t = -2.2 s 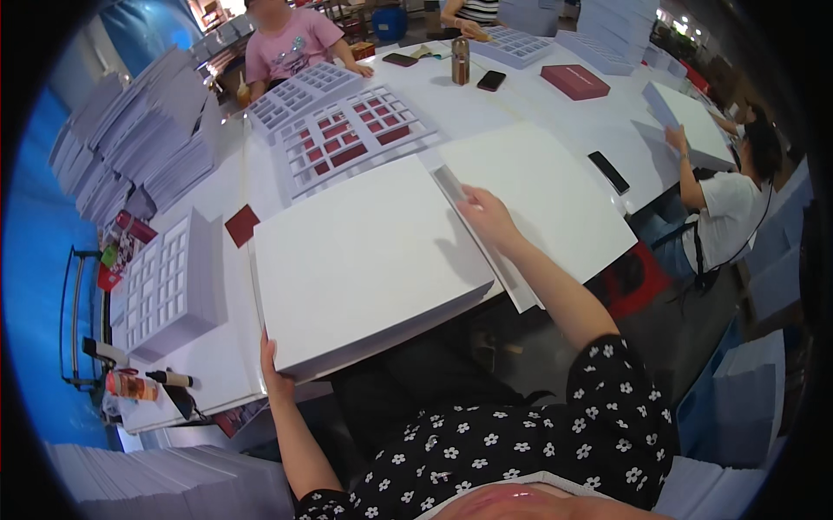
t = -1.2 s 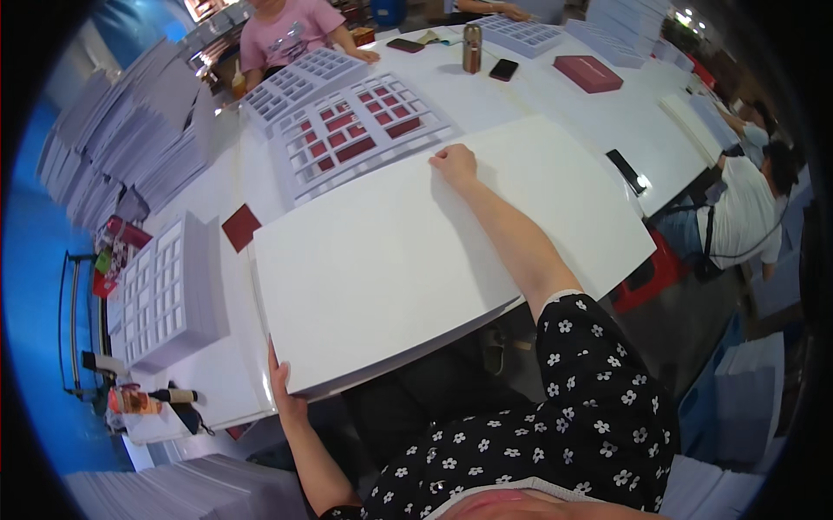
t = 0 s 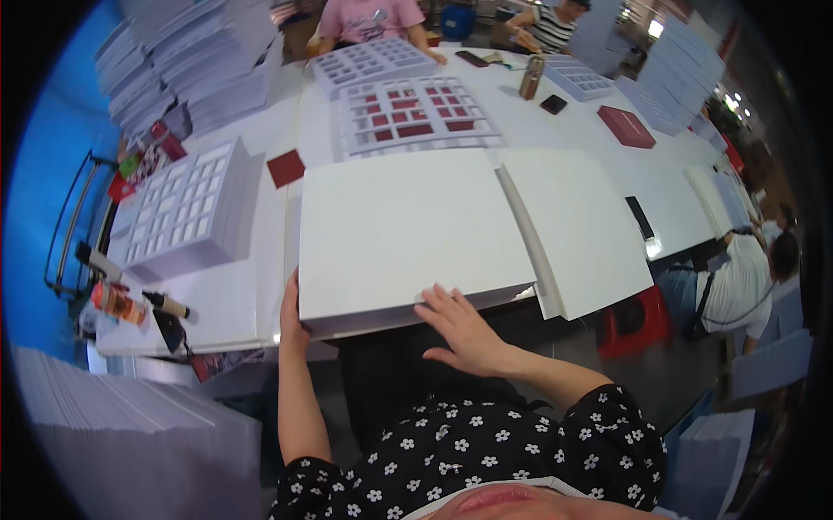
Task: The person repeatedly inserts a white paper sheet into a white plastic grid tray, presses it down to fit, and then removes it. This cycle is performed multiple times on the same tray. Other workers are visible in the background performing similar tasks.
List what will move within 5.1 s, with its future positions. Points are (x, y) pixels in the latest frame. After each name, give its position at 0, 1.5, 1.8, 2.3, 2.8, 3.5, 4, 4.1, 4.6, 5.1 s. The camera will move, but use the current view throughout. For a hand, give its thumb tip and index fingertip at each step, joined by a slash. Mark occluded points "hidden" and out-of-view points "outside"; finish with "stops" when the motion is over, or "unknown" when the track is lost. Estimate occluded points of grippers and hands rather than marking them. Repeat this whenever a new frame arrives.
white grid tray: (416, 113) (413, 115) (400, 96) (396, 222) (402, 226) (417, 219) (430, 217) (432, 217) (435, 217) (425, 224)
right hand: (427, 355)/(422, 307) (449, 153)/(432, 120) (444, 139)/(434, 101) (482, 297)/(459, 238) (445, 299)/(434, 242) (518, 286)/(545, 254) (521, 285)/(531, 265) (523, 284)/(533, 267) (525, 284)/(533, 279) (564, 266)/(578, 250)

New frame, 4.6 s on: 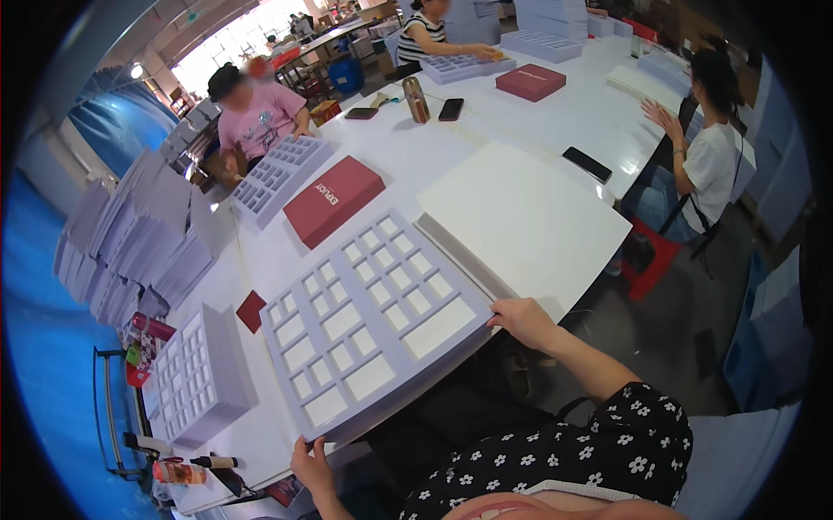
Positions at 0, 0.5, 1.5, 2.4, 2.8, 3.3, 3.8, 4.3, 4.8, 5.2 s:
white paper sheet: (523, 221) (523, 221) (528, 225) (390, 222) (351, 325) (356, 323) (359, 316) (363, 318) (360, 323) (354, 335)
left hand: (321, 439)/(308, 437) (303, 443)/(288, 437) (298, 434)/(284, 427) (228, 440)/(236, 420) (254, 423)/(253, 407) (267, 396)/(255, 379) (263, 384)/(253, 367) (268, 386)/(258, 369) (272, 387)/(260, 372) (276, 387)/(265, 373)
right hand: (489, 322)/(495, 313) (520, 281)/(527, 255) (562, 299)/(563, 296) (529, 247)/(523, 241) (455, 278)/(449, 265) (475, 304)/(464, 280) (472, 306)/(465, 282) (472, 305)/(466, 282) (475, 302)/(468, 270) (475, 360)/(446, 338)

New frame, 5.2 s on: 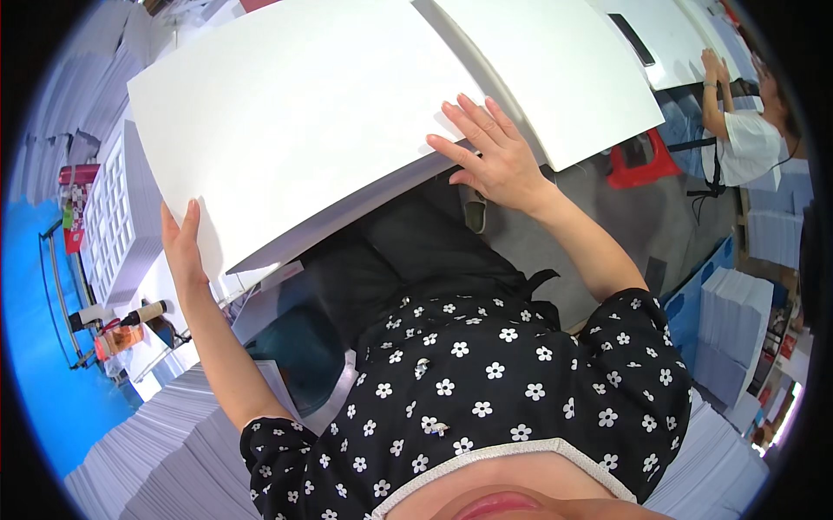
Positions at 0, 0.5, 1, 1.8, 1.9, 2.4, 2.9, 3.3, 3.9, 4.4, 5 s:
white paper sheet: (299, 117) (300, 123) (306, 115) (318, 116) (317, 117) (325, 122) (328, 124) (321, 111) stops
left hand: (193, 199)/(182, 183) (197, 197)/(186, 181) (205, 194)/(193, 177) (214, 191)/(199, 174) (214, 191)/(199, 175) (217, 193)/(202, 181) (209, 201)/(195, 186) (208, 202)/(193, 188) (207, 206)/(190, 192) (218, 205)/(202, 185) (228, 198)/(211, 179)
right hand: (457, 178)/(429, 138) (457, 176)/(429, 142) (392, 213)/(359, 169) (399, 202)/(356, 177) (399, 202)/(356, 177) (397, 207)/(354, 180) (412, 196)/(413, 131) (424, 177)/(437, 119) (350, 40)/(370, 6) (347, 20)/outside (228, 106)/(227, 74)

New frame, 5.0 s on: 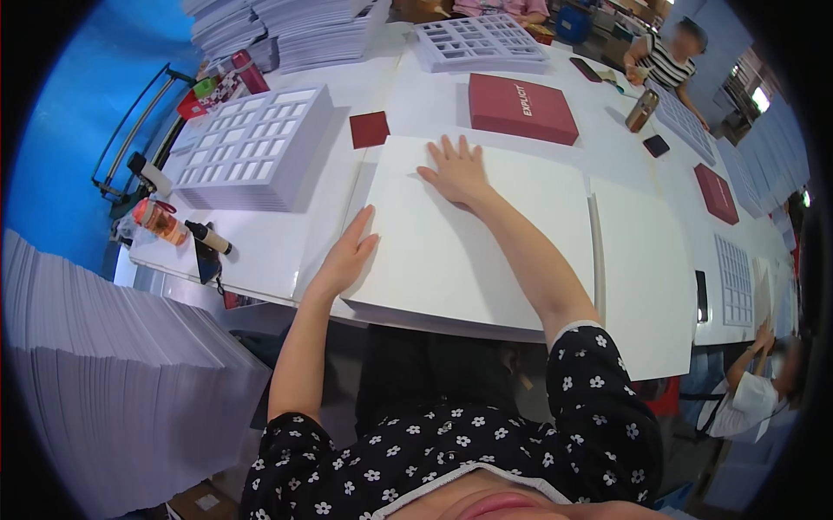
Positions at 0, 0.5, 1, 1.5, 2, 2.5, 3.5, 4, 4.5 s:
left hand: (375, 238)/(369, 210) (370, 238)/(366, 210) (369, 236)/(364, 209) (364, 230)/(355, 203) (522, 187)/(521, 159) (516, 174)/(495, 143) (362, 264)/(361, 232) (455, 353)/(471, 318) (284, 221)/(270, 210)
right hand: (421, 170)/(434, 143) (370, 163)/(388, 139) unknown

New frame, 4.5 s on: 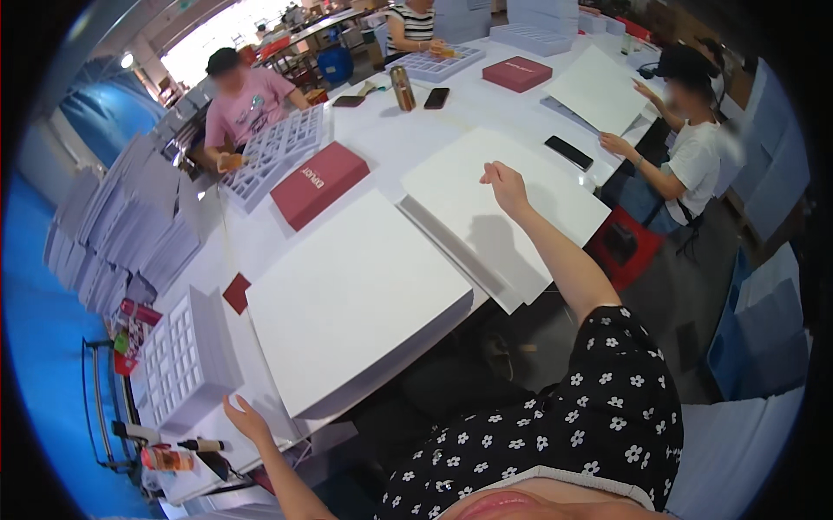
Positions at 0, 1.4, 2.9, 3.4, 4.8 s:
white grid tray: (276, 149) (276, 149) (276, 149) (276, 149) (344, 304)
left hand: (240, 397)/(227, 397) (270, 398)/(255, 396) stops
right hand: (484, 167)/(487, 177) (512, 180)/(514, 184) (531, 169)/(528, 184) (387, 147)/(382, 133) (424, 337)/(372, 300)

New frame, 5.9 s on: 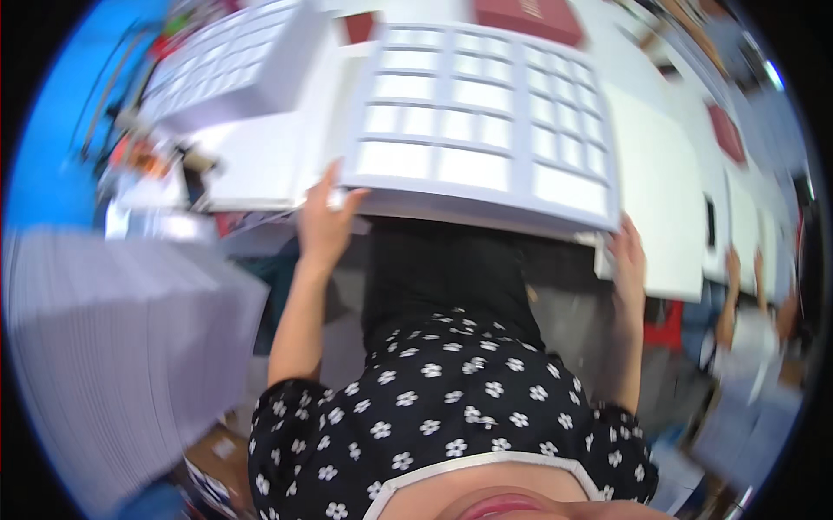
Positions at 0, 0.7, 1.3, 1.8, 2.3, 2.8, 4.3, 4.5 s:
white grid tray: (482, 114) (493, 130) (493, 115) (493, 115) (493, 115) (493, 115) hidden hidden
white paper sheet: (661, 188) (661, 188) (661, 188) (661, 188) (660, 197) (669, 203) (511, 74) (512, 92)
left hand: (364, 191)/(336, 162) (330, 189)/(318, 167) (259, 178)/(262, 158) (336, 153)/(347, 125) (367, 175)/(379, 145) (369, 179)/(372, 136) (317, 117)/(314, 90) (327, 114)/(322, 88)
right hand: (617, 233)/(621, 215) (577, 245)/(607, 216) (614, 250)/(648, 241) (610, 264)/(625, 257) (616, 262)/(624, 248) (645, 294)/(654, 293) (624, 193)/(632, 175) (609, 204)/(615, 183)

